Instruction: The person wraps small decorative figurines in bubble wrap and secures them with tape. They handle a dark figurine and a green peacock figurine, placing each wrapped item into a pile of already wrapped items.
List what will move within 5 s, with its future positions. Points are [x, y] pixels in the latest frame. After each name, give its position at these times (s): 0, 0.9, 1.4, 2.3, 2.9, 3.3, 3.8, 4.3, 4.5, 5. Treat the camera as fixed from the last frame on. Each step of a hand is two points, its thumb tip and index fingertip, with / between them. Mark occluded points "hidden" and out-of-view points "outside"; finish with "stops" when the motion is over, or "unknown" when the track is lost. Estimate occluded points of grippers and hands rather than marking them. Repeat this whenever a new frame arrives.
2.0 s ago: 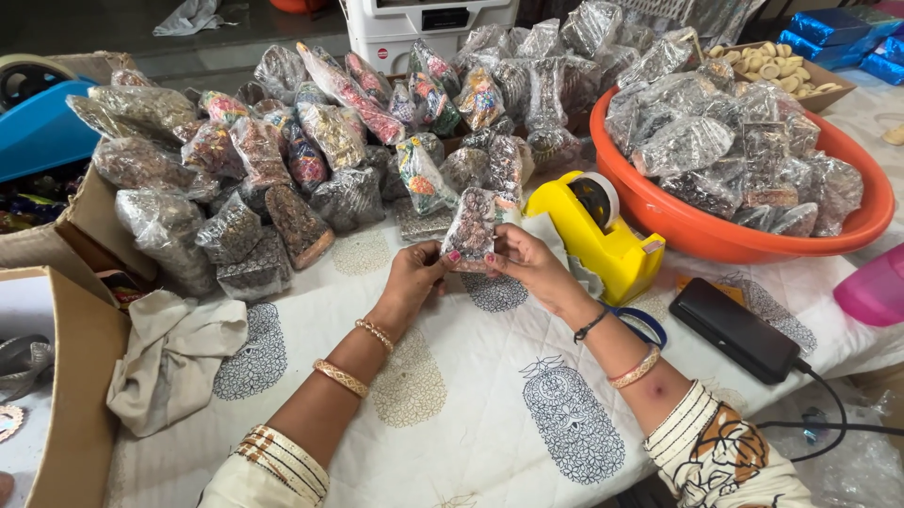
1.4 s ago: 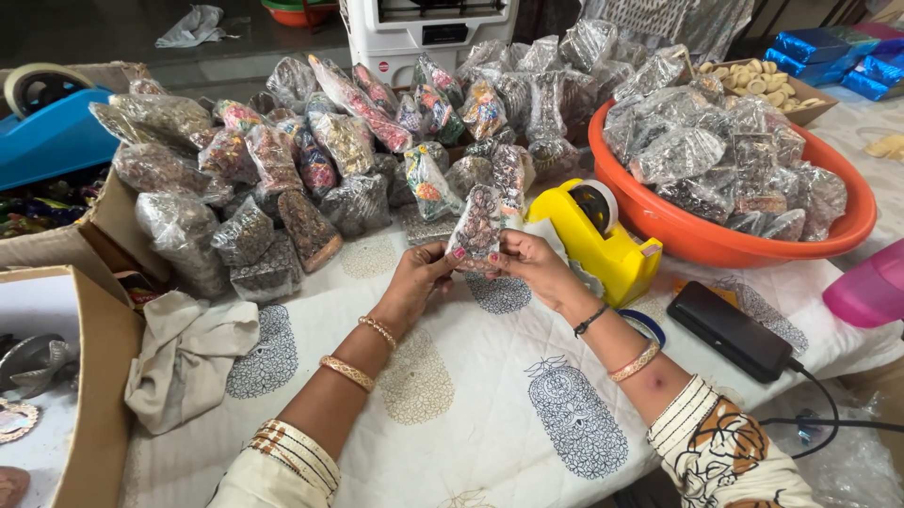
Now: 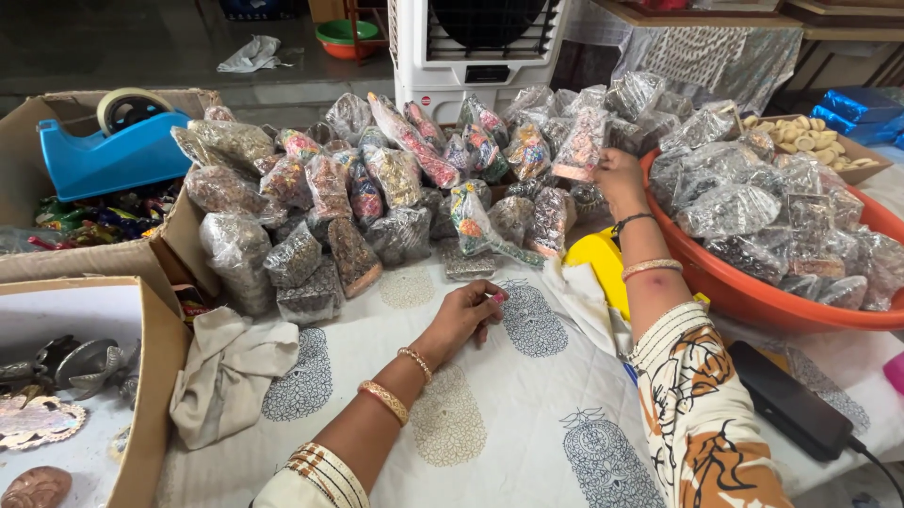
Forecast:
left hand: [497, 301]/[503, 299] [497, 303]/[503, 302] [496, 303]/[502, 302] [503, 313]/[510, 308] [503, 307]/[509, 308] [504, 308]/[511, 307] [498, 306]/[504, 305] [560, 373]/[576, 373] outside outside
right hand: [587, 167]/[597, 150] [582, 172]/[604, 152] [580, 171]/[605, 153] outside outside [730, 485]/[731, 453] [772, 491]/[770, 469] outside/[766, 489] outside outside

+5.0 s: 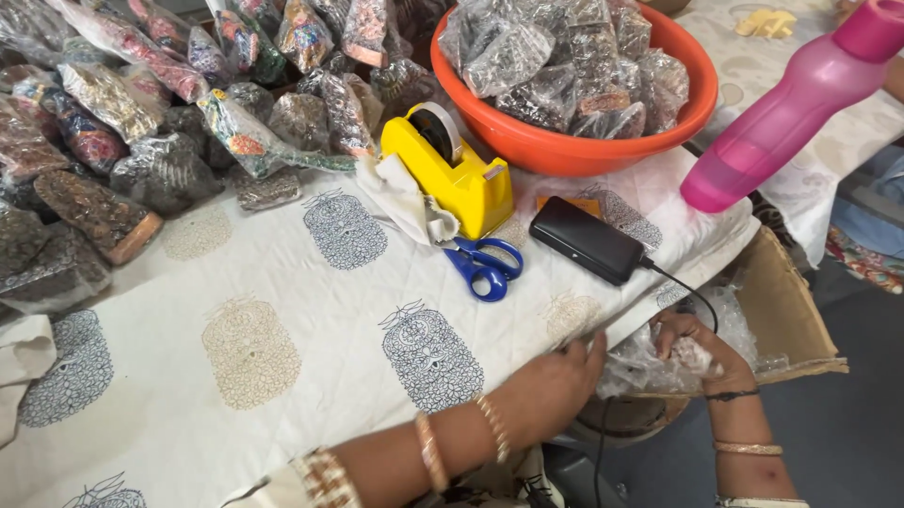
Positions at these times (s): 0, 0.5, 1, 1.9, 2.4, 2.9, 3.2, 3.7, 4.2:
clear bubble wrap sheet: [681, 353] [657, 341] [480, 256] [333, 229] [254, 244] [225, 220] [270, 199] [257, 212] [251, 244]
left hand: [570, 388]/[597, 336] [632, 338]/[640, 317] [431, 217]/[431, 214] [257, 249]/[270, 235] [217, 213]/[225, 214] [241, 225]/[187, 187] [222, 233]/[202, 197] [213, 247]/[212, 233] [131, 294]/[150, 270]
right hand: [688, 339]/[664, 342] [668, 343]/[656, 322] [646, 336]/[645, 316] unknown

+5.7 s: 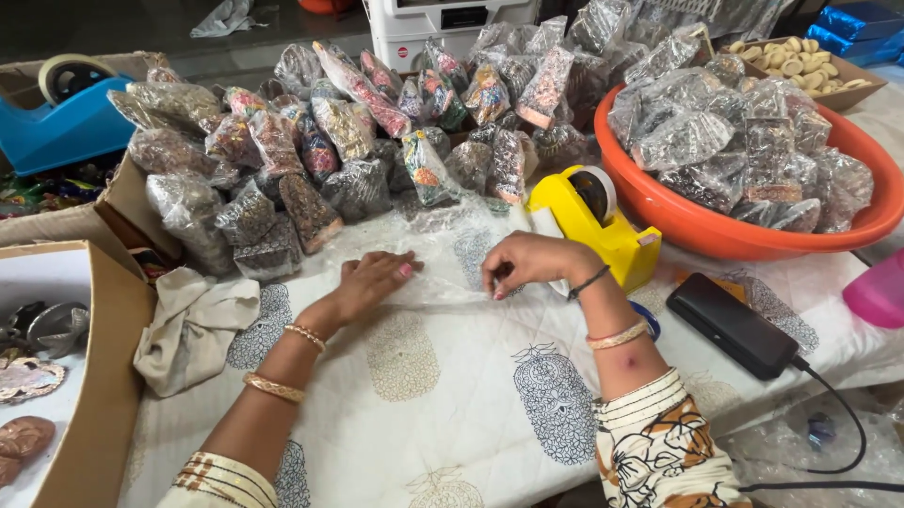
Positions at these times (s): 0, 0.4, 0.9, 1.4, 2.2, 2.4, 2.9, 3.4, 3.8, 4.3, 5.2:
clear bubble wrap sheet: [424, 257] [433, 263] [427, 270] [429, 278] [432, 299] [422, 303] stops
left hand: [412, 285]/[421, 263] [392, 275]/[410, 267] [385, 264]/[411, 271] [384, 263]/[409, 267] [413, 355]/[426, 287] [406, 357]/[415, 289] [362, 315]/[351, 268] [90, 209]/[87, 204] [33, 377]/[31, 311] [29, 348]/[29, 339] [14, 178]/outside
right hand: [499, 301]/[493, 292] [466, 255]/[486, 249] [418, 328]/[419, 321] [390, 346]/[392, 321] [449, 277]/[459, 237] [456, 285]/[465, 236] [465, 283]/[476, 238] [470, 285]/[479, 244] [466, 284]/[476, 248] stops

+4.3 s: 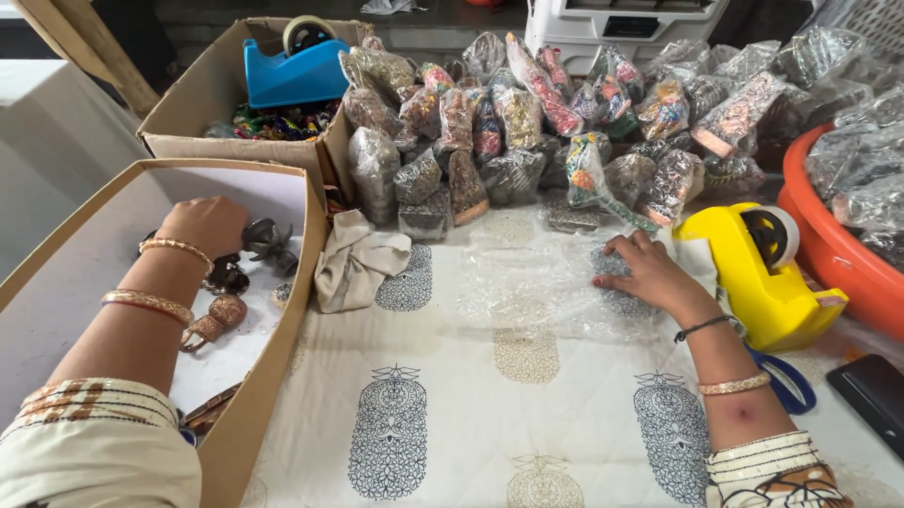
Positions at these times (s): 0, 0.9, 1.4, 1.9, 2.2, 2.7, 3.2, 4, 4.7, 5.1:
green peacock figurine: hidden hidden hidden hidden hidden hidden [259, 100] [476, 77] [605, 246] [593, 258]
left hand: [233, 238]/[233, 231] [254, 100]/[238, 90] [276, 149]/[277, 134] [248, 108]/[253, 95] [232, 80]/[238, 70] [323, 120]/[314, 115] [257, 70]/[261, 61] [474, 34]/[489, 16] [600, 263]/[609, 226] [596, 268]/[603, 254]
right hand: [593, 285]/[608, 255] [594, 286]/[607, 257] [594, 282]/[607, 252] [595, 282]/[608, 251] [596, 280]/[608, 250] [594, 281]/[607, 249] [596, 282]/[608, 251] [603, 267]/[616, 240] [623, 240]/[616, 228] [693, 273]/[699, 238]

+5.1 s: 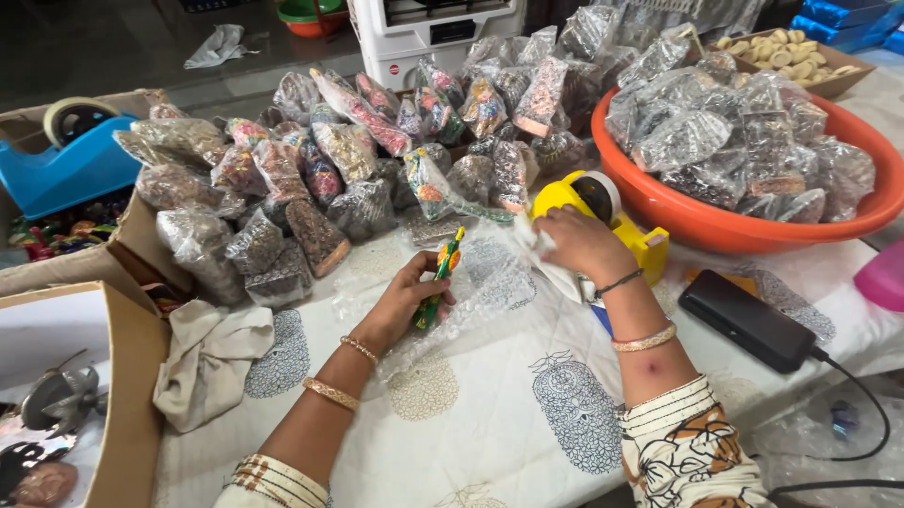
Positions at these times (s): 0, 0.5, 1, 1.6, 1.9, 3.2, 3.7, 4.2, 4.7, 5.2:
green peacock figurine: [442, 274] [441, 273] [417, 287] [447, 314] [465, 312] [417, 250] [428, 255] [427, 267] [433, 276] [432, 279]
small white wiping cloth: [544, 254] [507, 201] [417, 253] [436, 266] [465, 246] [450, 279] [488, 276] [536, 264] [541, 252] [550, 241]
left hand: [446, 283]/[451, 266] [435, 278]/[448, 263] [411, 271]/[418, 266] [449, 286]/[463, 292] [473, 294]/[485, 285] [426, 255]/[428, 232] [434, 260]/[430, 241] [428, 260]/[422, 254] [437, 274]/[429, 265] [434, 280]/[430, 267]
right hand: [534, 256]/[528, 224] [511, 206]/[515, 204] [427, 281]/[414, 261] [429, 267]/[425, 239] [468, 231]/[462, 229] [441, 273]/[431, 253] [475, 281]/[469, 272] [537, 264]/[531, 245] [546, 257]/[541, 220] [460, 265]/[464, 240]

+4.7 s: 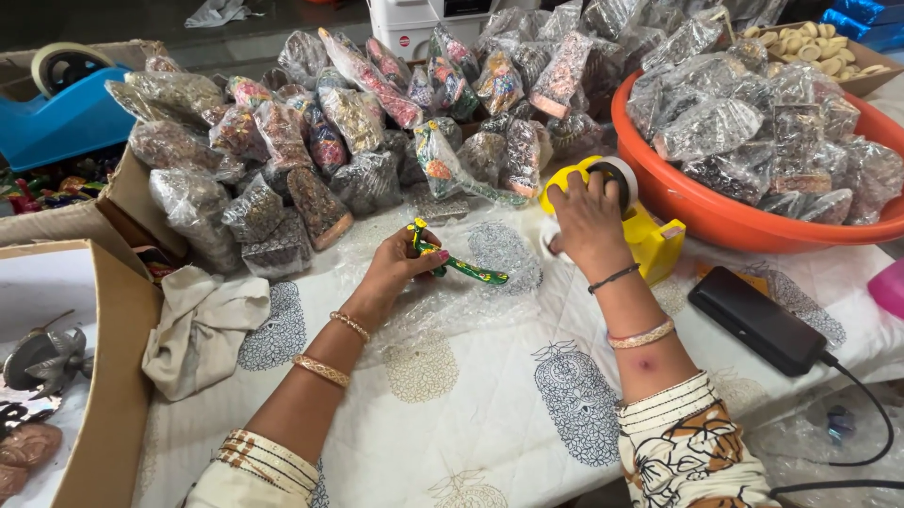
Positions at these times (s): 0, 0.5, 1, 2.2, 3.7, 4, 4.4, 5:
clear bubble wrap sheet: [441, 285] [441, 285] [441, 285] [415, 280] [424, 287] [433, 301] [441, 330] [407, 324]
green peacock figurine: [441, 258] [439, 261] [451, 252] [429, 276] [437, 271] [430, 293] [411, 317] [394, 307]
small white wiping cloth: [552, 240] [565, 229] [565, 229] [565, 229] [552, 248] [560, 251] [563, 259] [508, 266]
blue-handled scissors: [633, 311] [633, 311] [633, 311] [633, 311] [633, 311] [633, 311] [633, 311] [613, 323]
left hand: [445, 256]/[437, 246] [442, 262]/[437, 248] [424, 310]/[422, 254] [375, 249]/[378, 232] [487, 309]/[485, 269] [441, 312]/[444, 309] [447, 323]/[435, 320] [490, 376]/[489, 335]
right hand: [556, 245]/[554, 207] [470, 248]/[476, 223] [478, 275]/[475, 258] [455, 278]/[448, 266] [517, 221]/[512, 207] [556, 244]/[542, 223] [556, 253]/[561, 228] [619, 349]/[619, 315]

